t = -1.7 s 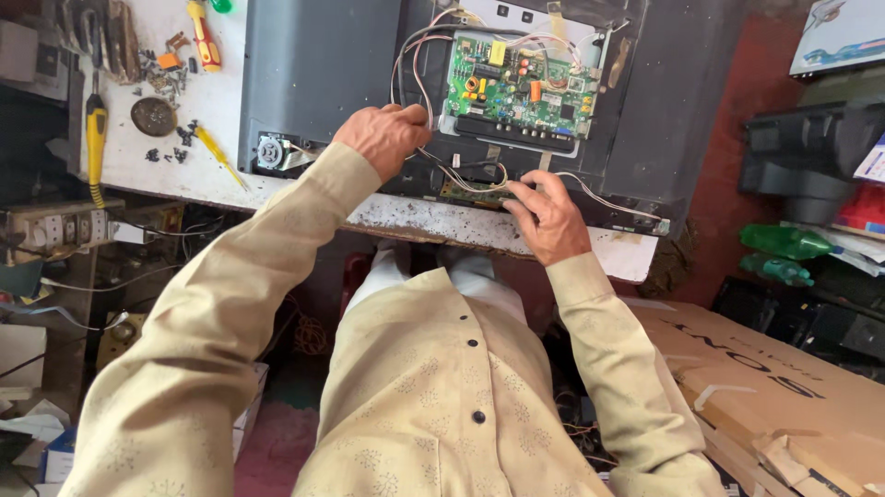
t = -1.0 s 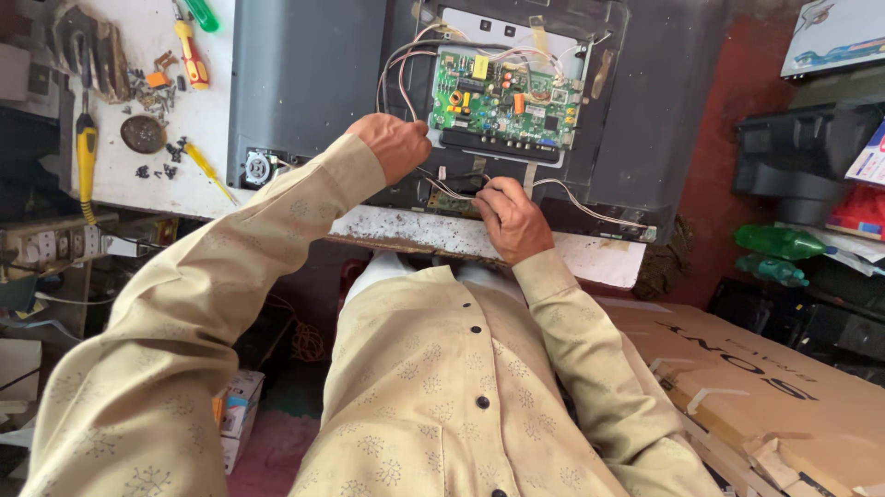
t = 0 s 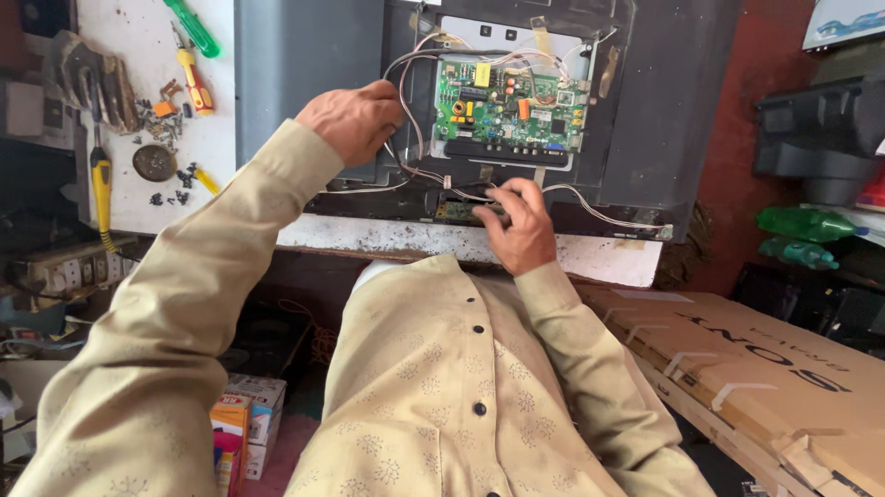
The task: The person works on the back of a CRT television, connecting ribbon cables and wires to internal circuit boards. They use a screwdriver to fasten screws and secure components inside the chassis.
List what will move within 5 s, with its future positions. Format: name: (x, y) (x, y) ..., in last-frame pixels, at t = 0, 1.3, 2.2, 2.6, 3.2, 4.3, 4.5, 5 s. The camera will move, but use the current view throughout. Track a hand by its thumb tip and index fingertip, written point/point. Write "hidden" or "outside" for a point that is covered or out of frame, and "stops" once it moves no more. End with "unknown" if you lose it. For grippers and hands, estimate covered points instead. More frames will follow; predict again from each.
left hand: (391, 125)/(393, 123) (389, 251)/(387, 245) (353, 314)/(370, 323) (430, 287)/(454, 294) (386, 358)/(370, 364) (403, 282)/(388, 286) (392, 295)/(385, 298) (290, 282)/(288, 280)
right hand: (478, 212)/(488, 195) (541, 328)/(530, 318) (523, 427)/(525, 418) (556, 357)/(552, 339) (569, 351)/(574, 352) (681, 219)/(673, 220) stops

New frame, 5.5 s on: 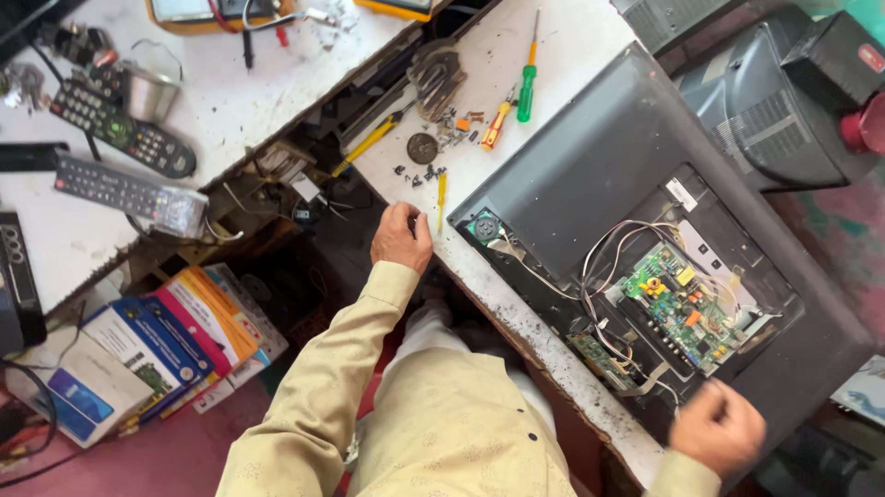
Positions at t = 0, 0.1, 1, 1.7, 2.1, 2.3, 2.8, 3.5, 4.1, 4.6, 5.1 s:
yellow and red screwdriver: (496, 124) (496, 124) (496, 138) (529, 187) (526, 184) (527, 186) (511, 187) (492, 221) (495, 245) (474, 224) (469, 225)
left hand: (423, 217)/(416, 218) (416, 223)/(411, 224) (380, 284)/(379, 280) (397, 181)/(395, 170) (401, 177)/(400, 170) (401, 176)/(400, 170) (400, 185)/(403, 184) (448, 223)/(454, 225) (462, 248)/(471, 247) (463, 269)/(464, 262) (461, 268)/(459, 259)
right hand: (715, 391)/(712, 389) (662, 334)/(662, 330) (500, 146)/(493, 125) (526, 187)/(546, 159) (524, 187)/(544, 164) (527, 189)/(546, 166) (506, 195)/(529, 168) (482, 229)/(506, 202) (492, 255)/(501, 231) (475, 229)/(473, 211) (465, 230)/(467, 210)

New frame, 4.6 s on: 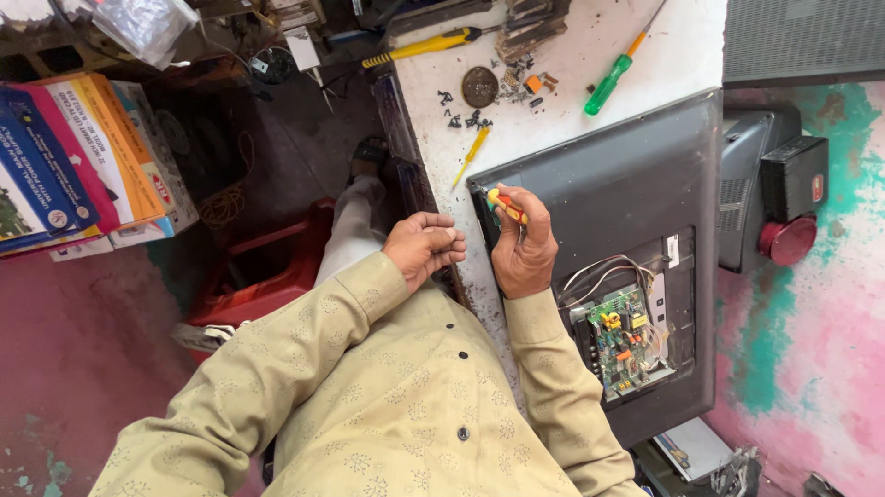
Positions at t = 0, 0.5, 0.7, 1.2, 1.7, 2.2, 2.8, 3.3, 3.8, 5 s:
left hand: (451, 232)/(452, 222) (448, 229)/(446, 217) (447, 224)/(443, 212) (437, 214)/(434, 204) (431, 201)/(427, 192) (426, 168)/(423, 157) (425, 111)/(429, 99) (437, 100)/(439, 91) (432, 91)/(432, 84) (439, 206)/(443, 205)
right hand: (501, 208)/(515, 193) (490, 204)/(508, 188) (489, 201)/(510, 178) (494, 216)/(524, 185) (496, 210)/(514, 186) (514, 213)/(527, 186) (493, 205)/(510, 209) (498, 206)/(512, 210) (497, 207)/(521, 210) (504, 192)/(516, 201)

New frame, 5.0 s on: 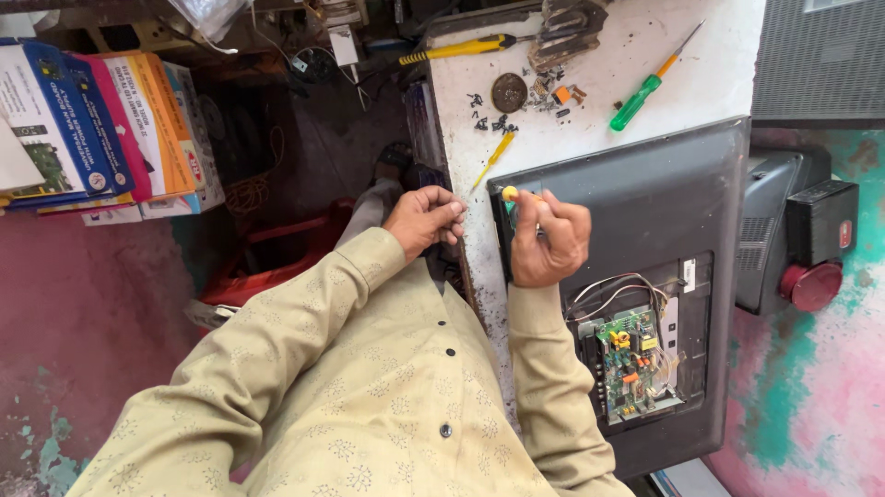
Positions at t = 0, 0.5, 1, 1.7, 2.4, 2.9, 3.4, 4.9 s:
yellow and red screwdriver: (517, 196) (517, 194) (519, 199) (514, 204) (529, 191) (552, 285) (546, 361) (535, 322)
small black screw: (465, 207) (462, 220) (464, 217) (463, 219) (469, 214) (493, 256) (496, 319) hidden
left hand: (458, 207)/(462, 207) (453, 224)/(459, 220) (454, 221)/(459, 217) (457, 219)/(461, 218) (463, 215)/(466, 213) (484, 254)/(489, 254) (488, 312)/(493, 313) (473, 298)/(473, 287)
right hand: (524, 195)/(535, 204) (518, 197)/(529, 200) (518, 194)/(534, 209) (506, 197)/(522, 220) (517, 195)/(550, 188) (551, 287)/(580, 278) (540, 363)/(571, 358) (528, 327)/(556, 315)

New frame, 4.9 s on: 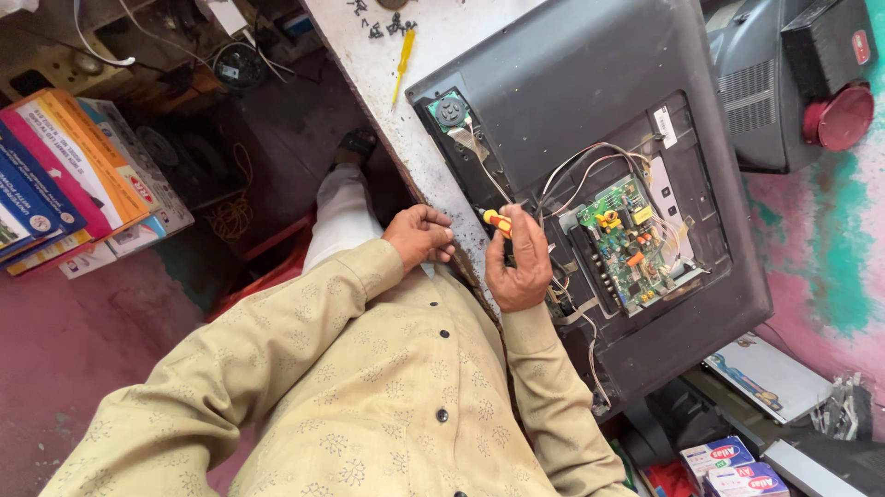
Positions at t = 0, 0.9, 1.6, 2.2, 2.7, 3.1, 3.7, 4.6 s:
left hand: (449, 232)/(448, 223) (340, 37)/(340, 27) (347, 15)/(343, 9) (347, 92)/(342, 87) (395, 192)/(397, 185) (401, 224)/(402, 218) (382, 267)/(383, 258) (387, 240)/(387, 234)
right hand: (497, 232)/(515, 206) (488, 235)/(511, 215) (488, 227)/(509, 226) (483, 224)/(504, 227) (475, 207)/(498, 221) (477, 219)/(501, 223) (477, 220)/(498, 223) (486, 213)/(506, 212)

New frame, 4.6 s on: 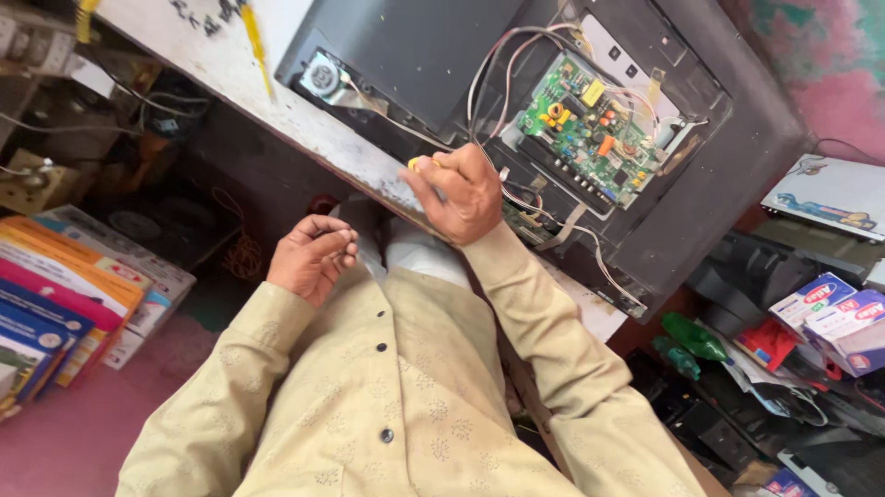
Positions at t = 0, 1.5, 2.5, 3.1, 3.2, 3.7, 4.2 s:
yellow and red screwdriver: (418, 164) hidden (420, 169) (515, 265) (528, 276) (559, 294) (558, 292)
small black screw: hidden hidden hidden (455, 254) (468, 262) (495, 273) (495, 271)
left hand: (344, 233)/(341, 227) (388, 259)/(384, 252) (378, 241)/(376, 235) (440, 253)/(444, 246) (459, 262)/(462, 256) (488, 272)/(491, 269) (487, 269)/(491, 266)
right hand: (404, 170)/(418, 162) (411, 170)/(424, 170) (406, 168)/(420, 165) (509, 270)/(539, 248) (523, 282)/(554, 262) (553, 300)/(587, 284) (554, 295)/(581, 279)

